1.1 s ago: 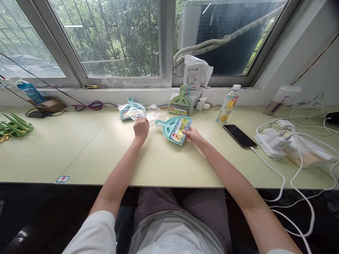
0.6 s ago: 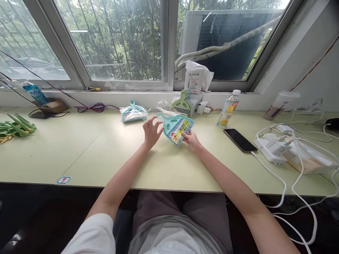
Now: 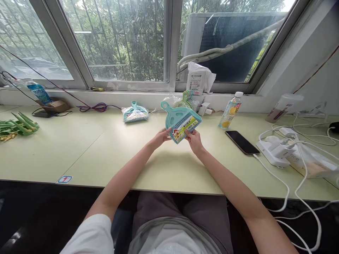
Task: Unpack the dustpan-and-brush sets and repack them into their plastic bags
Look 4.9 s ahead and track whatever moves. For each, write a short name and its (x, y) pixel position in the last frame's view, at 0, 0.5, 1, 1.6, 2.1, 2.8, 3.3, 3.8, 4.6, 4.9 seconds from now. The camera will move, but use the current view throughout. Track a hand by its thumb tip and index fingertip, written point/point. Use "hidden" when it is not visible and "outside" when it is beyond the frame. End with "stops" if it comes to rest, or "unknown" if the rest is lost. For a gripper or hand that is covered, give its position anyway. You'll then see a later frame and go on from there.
teal dustpan-and-brush set: (181, 122) (182, 122) (184, 122) (183, 123) (186, 124) (179, 129) (180, 129) (180, 128) (182, 125) (185, 123)
left hand: (171, 127)/(175, 129) (178, 133)/(176, 127) (179, 138)/(178, 122) (179, 134)/(180, 126) (183, 136)/(167, 121) (180, 138)/(184, 136) (178, 138)/(183, 133) (179, 137)/(184, 130) (173, 129)/(154, 119) (181, 131)/(175, 125)
right hand: (185, 130)/(185, 128) (185, 129)/(186, 127) (190, 126)/(192, 123) (188, 127)/(191, 124) (191, 127)/(194, 125) (183, 131)/(186, 129) (185, 130)/(188, 129) (185, 129)/(188, 127) (188, 128)/(190, 126) (191, 127)/(193, 124)

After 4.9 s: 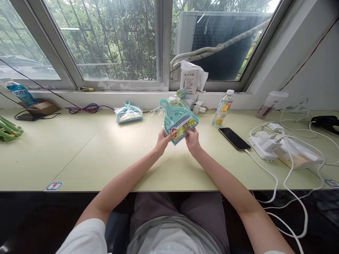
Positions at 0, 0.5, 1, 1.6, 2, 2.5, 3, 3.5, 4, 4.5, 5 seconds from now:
teal dustpan-and-brush set: (179, 122) (180, 123) (176, 121) (178, 121) (168, 122) (171, 125) (172, 126) (180, 122) (173, 123) (164, 124) (130, 110)
clear plastic bag: (163, 107) (163, 107) (163, 107) (163, 107) (166, 129) (170, 130) (171, 130) (180, 125) (174, 126) (160, 126) (125, 110)
left hand: (175, 130)/(170, 125) (177, 135)/(172, 128) (173, 133)/(169, 125) (171, 131)/(172, 124) (163, 130)/(165, 127) (163, 134)/(166, 131) (167, 135)/(168, 130) (172, 136)/(170, 125) (158, 128)/(154, 120) (149, 126)/(150, 121) (127, 123)/(126, 116)
right hand: (185, 126)/(187, 123) (190, 124)/(190, 124) (185, 126)/(185, 123) (183, 128)/(186, 124) (180, 127)/(178, 129) (183, 129)/(182, 130) (183, 129)/(184, 126) (188, 129)/(192, 128) (181, 129)/(186, 128) (170, 134)/(173, 125) (141, 116)/(140, 110)

